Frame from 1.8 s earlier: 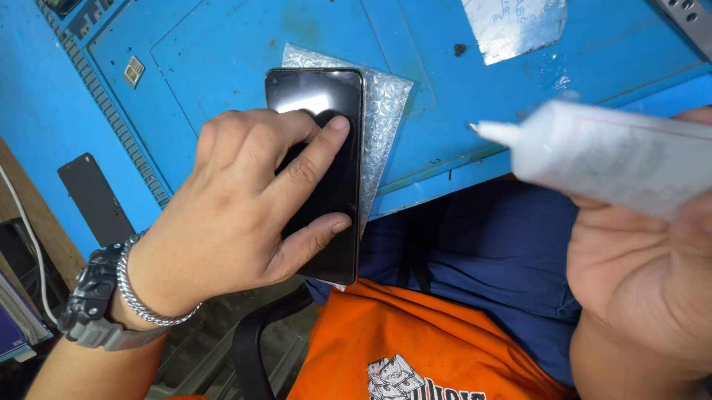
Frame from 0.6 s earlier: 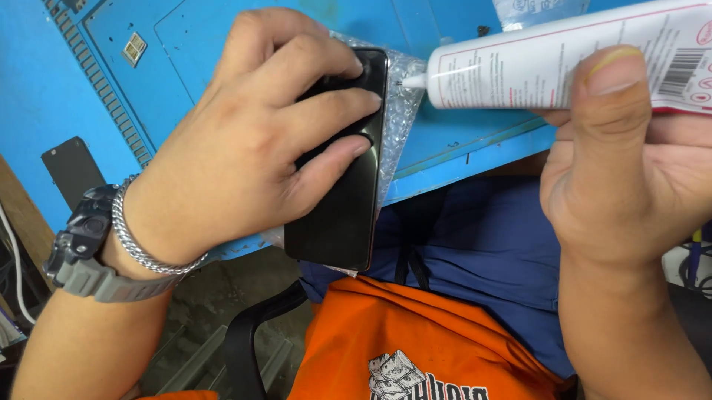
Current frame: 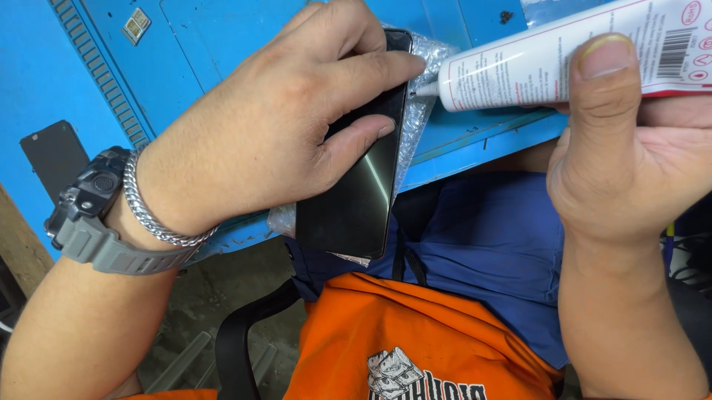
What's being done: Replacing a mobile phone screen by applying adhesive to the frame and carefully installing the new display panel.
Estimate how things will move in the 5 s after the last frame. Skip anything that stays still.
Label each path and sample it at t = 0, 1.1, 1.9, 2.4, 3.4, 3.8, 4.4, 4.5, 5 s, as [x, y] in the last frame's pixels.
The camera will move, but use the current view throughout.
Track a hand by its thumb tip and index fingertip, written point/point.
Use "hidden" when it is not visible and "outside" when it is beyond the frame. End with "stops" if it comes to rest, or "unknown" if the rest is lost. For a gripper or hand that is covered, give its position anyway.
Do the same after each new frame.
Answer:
white and red glue tube: [584, 60] [573, 58] [586, 74] [571, 72] [566, 76] [565, 83] [563, 87] stops
left hand: [386, 123]/[416, 67] [387, 119]/[418, 66] [375, 129]/[420, 86] [374, 128]/[418, 94] [372, 129]/[419, 99] [365, 142]/[407, 106] [368, 149]/[406, 107] [367, 151]/[408, 111] [364, 154]/[408, 108]
right hand: [598, 43]/outside [593, 37]/[598, 3] [611, 58]/outside [594, 55]/outside [586, 55]/[589, 16] [580, 65]/[582, 25] [572, 69]/[571, 37] [570, 68]/[572, 38] [572, 72]/[577, 38]

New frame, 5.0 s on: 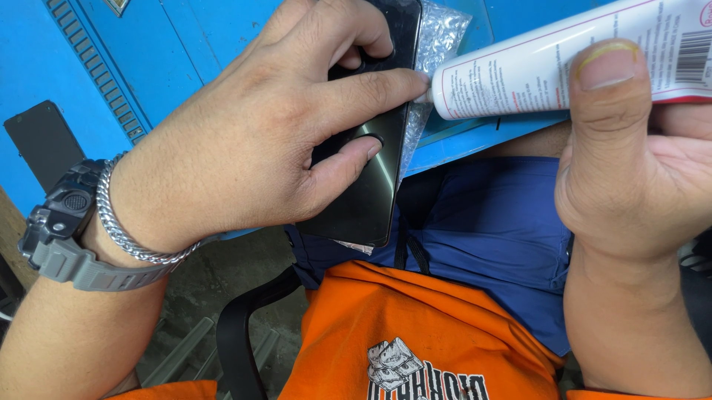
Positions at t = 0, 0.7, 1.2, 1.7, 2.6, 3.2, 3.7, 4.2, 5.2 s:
white and red glue tube: [587, 66] [583, 72] [576, 79] [586, 92] [583, 106] [579, 117] [578, 126] [577, 135] [572, 148]
left hand: [368, 137]/[416, 86] [362, 144]/[420, 91] [364, 151]/[420, 95] [357, 158]/[420, 105] [355, 160]/[418, 119] [355, 170]/[415, 126] [351, 177]/[415, 133] [355, 186]/[418, 138] [354, 177]/[416, 146]
right hand: [604, 43]/[607, 6] [596, 56]/[616, 12] [587, 65]/[595, 23] [595, 73]/[597, 40] [571, 99]/[582, 74] [569, 109]/[573, 95] [555, 115]/[549, 128] [550, 126]/[555, 165] [555, 145]/[571, 140]

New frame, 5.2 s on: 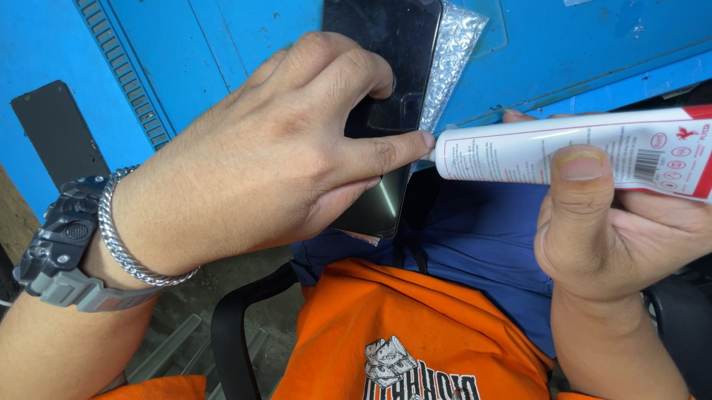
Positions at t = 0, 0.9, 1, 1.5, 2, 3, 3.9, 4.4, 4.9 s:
white and red glue tube: [576, 150] [568, 167] [567, 168] [565, 179] [556, 189] [553, 212] [552, 233] [546, 244] [544, 256]
left hand: [365, 170]/[428, 141] [350, 189]/[420, 152] [352, 188]/[422, 152] [352, 181]/[420, 153] [361, 190]/[394, 111] [360, 189]/[395, 114] [362, 191]/[388, 119] stops
right hand: [562, 145]/[574, 143] [557, 164]/[548, 177] [554, 164]/[548, 187] [546, 164]/[547, 197] [548, 181]/[597, 162] [554, 198]/[635, 180] [562, 224]/[653, 206] [546, 235]/[628, 218] [531, 245]/[574, 231]

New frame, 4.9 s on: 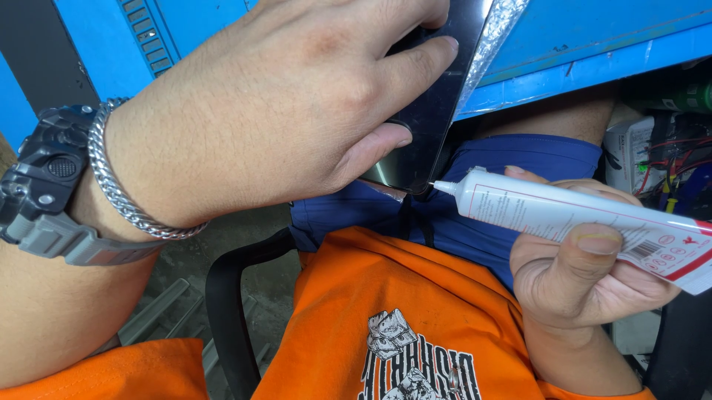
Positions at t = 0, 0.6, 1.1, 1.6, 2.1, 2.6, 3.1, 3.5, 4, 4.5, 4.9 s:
black smartphone: [407, 44] [399, 44] [402, 45] [402, 46] [402, 45] [425, 55] [431, 38] hidden [333, 145] stops
white and red glue tube: [587, 222] [581, 231] [577, 236] [577, 237] [575, 239] [431, 251] [678, 194] outside outside outside outside
left hand: [392, 139]/[437, 48] [393, 140]/[436, 47] [393, 141]/[434, 48] [395, 143]/[437, 51] [393, 140]/[436, 47] [396, 124]/[395, 99] [402, 147]/[413, 110] [410, 124]/[413, 92] outside unknown
right hand: [582, 206]/[620, 198] [577, 222]/[530, 210] [573, 231]/[613, 211] [566, 232]/[574, 204] [564, 236]/[624, 218] [439, 250]/[424, 241] outside outside outside outside outside

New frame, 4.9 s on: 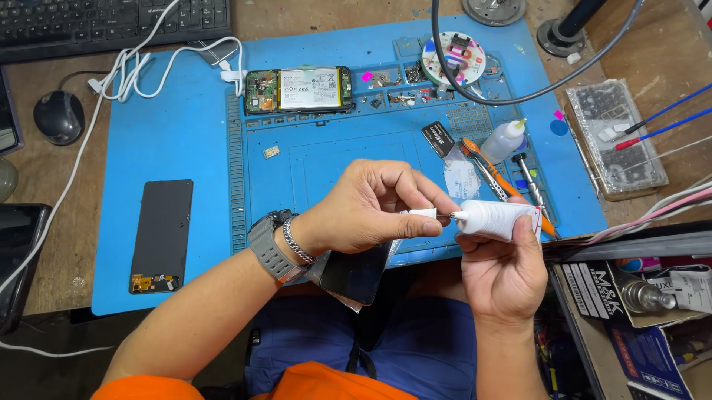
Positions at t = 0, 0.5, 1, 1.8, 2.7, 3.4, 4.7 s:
black smartphone: [362, 253] [362, 253] [362, 253] [366, 238] [369, 237] [387, 236] [390, 357]
white and red glue tube: [498, 220] [503, 226] [498, 208] [467, 189] stops
small white glue cap: [423, 213] [410, 216] [432, 183] [417, 174] stops
left hand: [436, 231]/[430, 211] [425, 232]/[418, 218] [425, 219]/[415, 150] [377, 252]/[360, 174] [371, 258]/[362, 181] [383, 228]/[345, 170] [382, 370]/[387, 359]
right hand: [529, 219]/[515, 195] [532, 228]/[527, 204] [513, 210]/[518, 198] [397, 285]/[387, 289] [376, 278]/[383, 295] [403, 280]/[402, 276] [398, 366]/[399, 346]

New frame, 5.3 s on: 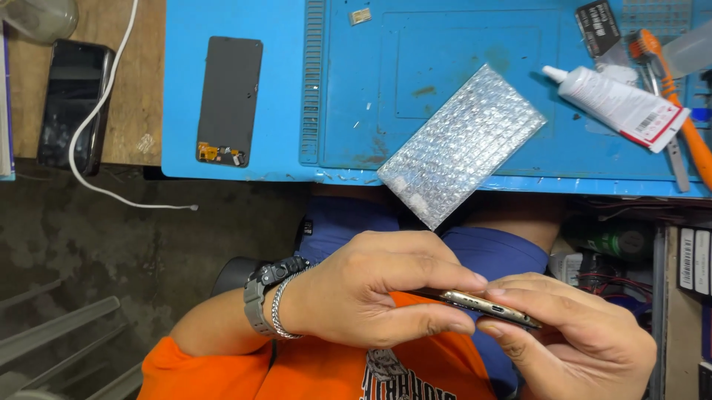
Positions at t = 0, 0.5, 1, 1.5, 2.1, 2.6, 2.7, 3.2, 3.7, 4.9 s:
black smartphone: [481, 307] [476, 301] [471, 287] [469, 286] [466, 277] [445, 276] [443, 273] [439, 269] [428, 267] [427, 243]
left hand: [460, 326]/[484, 284] [460, 315]/[470, 282] [452, 297]/[460, 265] [449, 298]/[456, 264] [457, 282]/[459, 251] [419, 256]/[426, 235] [414, 253]/[425, 234] [407, 250]/[421, 237] [419, 272]/[419, 262] [357, 214]/[370, 209]
right hand: [482, 315]/[495, 288] [474, 311]/[479, 288] [479, 304]/[484, 277] [476, 302]/[483, 275] [491, 287]/[494, 255] [462, 284]/[463, 276] [458, 282]/[464, 278] [450, 276]/[452, 269] [434, 278]/[439, 257] [485, 285]/[491, 271]

